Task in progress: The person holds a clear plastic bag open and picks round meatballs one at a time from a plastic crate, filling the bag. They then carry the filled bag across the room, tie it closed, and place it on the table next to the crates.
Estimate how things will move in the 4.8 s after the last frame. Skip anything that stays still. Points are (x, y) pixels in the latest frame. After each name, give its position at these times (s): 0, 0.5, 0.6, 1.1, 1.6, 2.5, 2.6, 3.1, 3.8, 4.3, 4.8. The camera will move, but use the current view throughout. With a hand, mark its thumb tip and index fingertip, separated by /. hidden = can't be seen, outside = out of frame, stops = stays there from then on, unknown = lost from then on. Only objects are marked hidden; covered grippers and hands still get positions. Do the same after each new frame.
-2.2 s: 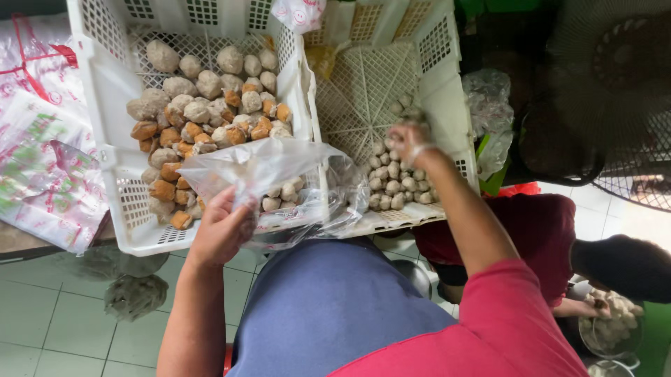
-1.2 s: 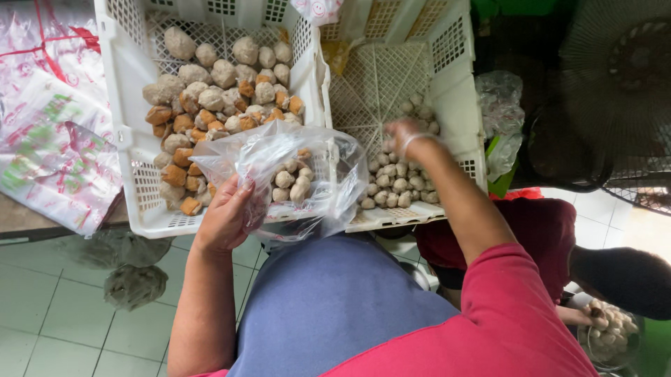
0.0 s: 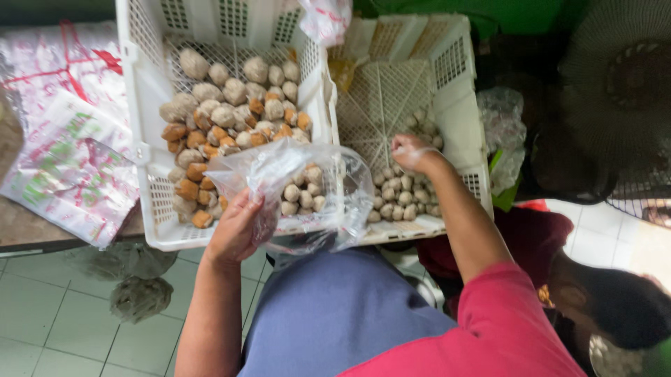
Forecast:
right hand: (398, 159)/(396, 155) (374, 139)/(369, 135) (404, 128)/(405, 125) (407, 153)/(407, 153) (398, 109)/(398, 104) (363, 190)/(349, 180) (364, 140)/(356, 134) (408, 156)/(407, 150) (395, 136)/(385, 127) (352, 165)/(341, 148) (385, 160)/(386, 156)

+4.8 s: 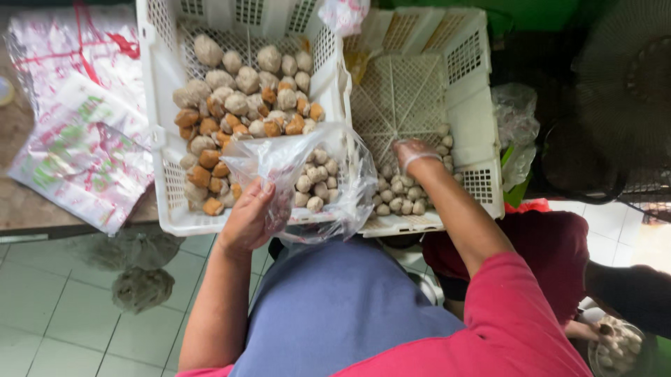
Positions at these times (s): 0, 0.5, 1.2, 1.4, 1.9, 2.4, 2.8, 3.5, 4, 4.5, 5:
left hand: (270, 187)/(283, 173) (267, 187)/(282, 175) (267, 185)/(282, 173) (264, 188)/(281, 176) (263, 188)/(275, 172) (259, 185)/(276, 170) (259, 184)/(274, 168) (257, 186)/(271, 168) (254, 187)/(269, 168) (255, 187)/(273, 168) (257, 185)/(277, 164)
right hand: (398, 154)/(399, 151) (373, 152)/(366, 131) (368, 199)/(356, 179) (374, 147)/(372, 139) (375, 166)/(374, 159) (373, 180)/(369, 170) (360, 190)/(354, 179) (426, 141)/(428, 138) (369, 138)/(361, 121) (417, 156)/(405, 148) (356, 158)/(345, 144)

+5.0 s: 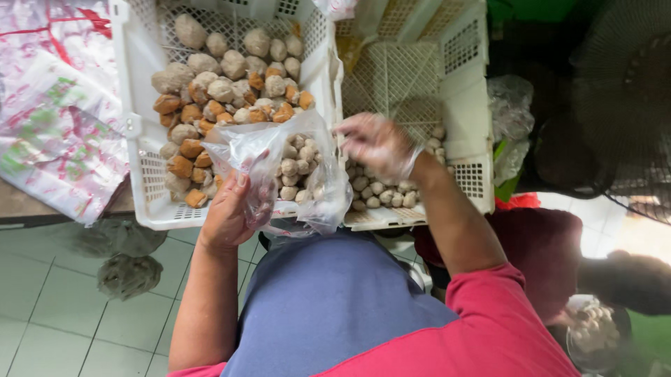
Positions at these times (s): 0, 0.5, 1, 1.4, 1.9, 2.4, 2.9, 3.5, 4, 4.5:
left hand: (242, 175)/(263, 152) (248, 170)/(268, 149) (242, 172)/(258, 147) (240, 170)/(257, 147) (224, 169)/(243, 147) (228, 172)/(246, 149) (225, 173)/(243, 146) (222, 171)/(241, 145) (222, 162)/(236, 139) (215, 162)/(236, 137)
right hand: (346, 147)/(335, 133) (408, 166)/(390, 150) (376, 144)/(375, 125) (388, 165)/(387, 156) (367, 136)/(367, 120) (383, 156)/(384, 148) (318, 140)/(305, 121) (378, 147)/(376, 139) (340, 108)/(335, 94) (357, 149)/(356, 138)

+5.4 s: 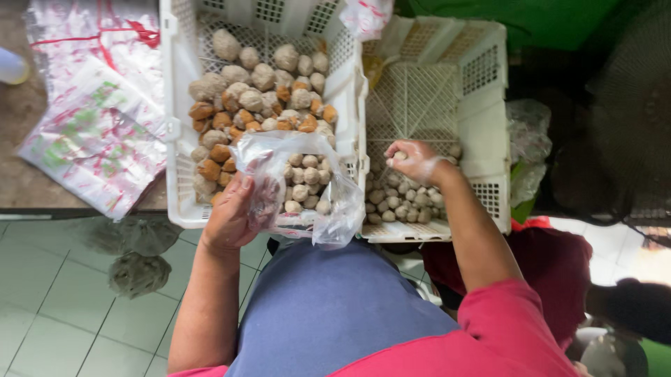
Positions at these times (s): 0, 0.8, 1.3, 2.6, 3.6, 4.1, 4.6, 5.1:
left hand: (247, 180)/(263, 158) (246, 179)/(267, 154) (247, 176)/(261, 151) (245, 182)/(262, 156) (233, 183)/(257, 156) (244, 175)/(265, 152) (247, 163)/(264, 144) (240, 177)/(263, 157)
right hand: (385, 169)/(384, 161) (374, 185)/(365, 164) (341, 193)/(327, 165) (426, 187)/(446, 163) (418, 158)/(415, 140) (415, 170)/(412, 160) (339, 177)/(327, 159) (414, 186)/(412, 170)

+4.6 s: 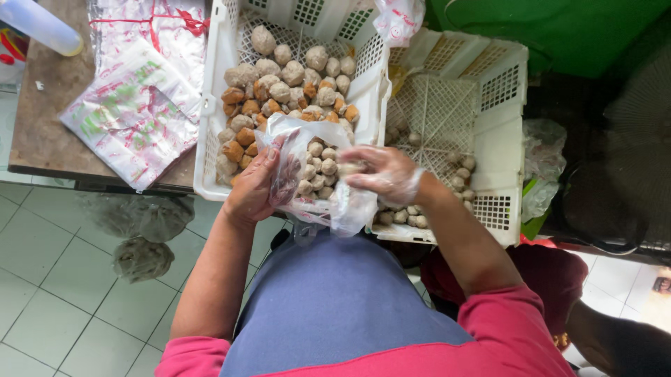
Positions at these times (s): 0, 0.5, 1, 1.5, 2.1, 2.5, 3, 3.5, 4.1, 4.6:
left hand: (272, 152)/(289, 137) (265, 164)/(286, 150) (262, 166)/(284, 151) (259, 166)/(283, 148) (271, 154)/(273, 159) (263, 166)/(275, 154) (267, 158)/(285, 148) (257, 168)/(276, 167) (266, 155)/(292, 148) (260, 158)/(282, 151)
right hand: (357, 175)/(347, 157) (426, 198)/(425, 183) (361, 205)/(349, 177) (416, 184)/(412, 176) (361, 151)/(355, 134) (411, 150)/(409, 138) (358, 177)/(346, 154) (402, 170)/(397, 156) (386, 124)/(382, 111) (399, 143)/(399, 134)

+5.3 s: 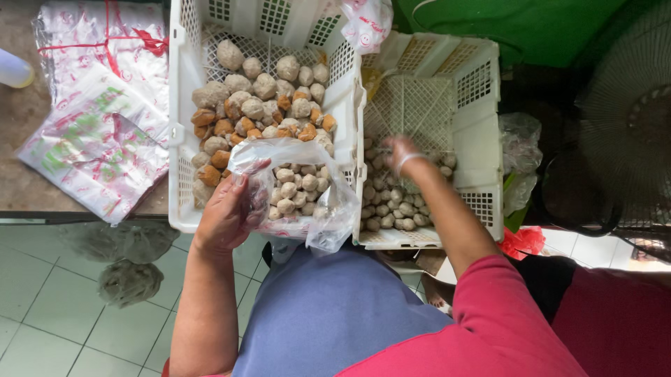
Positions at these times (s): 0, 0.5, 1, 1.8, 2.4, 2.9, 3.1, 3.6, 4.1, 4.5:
left hand: (242, 175)/(266, 162) (243, 175)/(266, 160) (239, 176)/(262, 160) (240, 172)/(264, 157) (243, 167)/(263, 150) (230, 184)/(252, 167) (232, 186)/(253, 167) (232, 184)/(255, 165) (232, 184)/(255, 165) (236, 179)/(258, 159)
right hand: (386, 152)/(384, 142) (342, 189)/(324, 161) (381, 155)/(376, 141) (381, 154)/(378, 143) (316, 179)/(305, 156) (362, 156)/(354, 136) (378, 156)/(377, 142) (365, 136)/(364, 124) (402, 179)/(396, 170) (327, 203)/(325, 192)

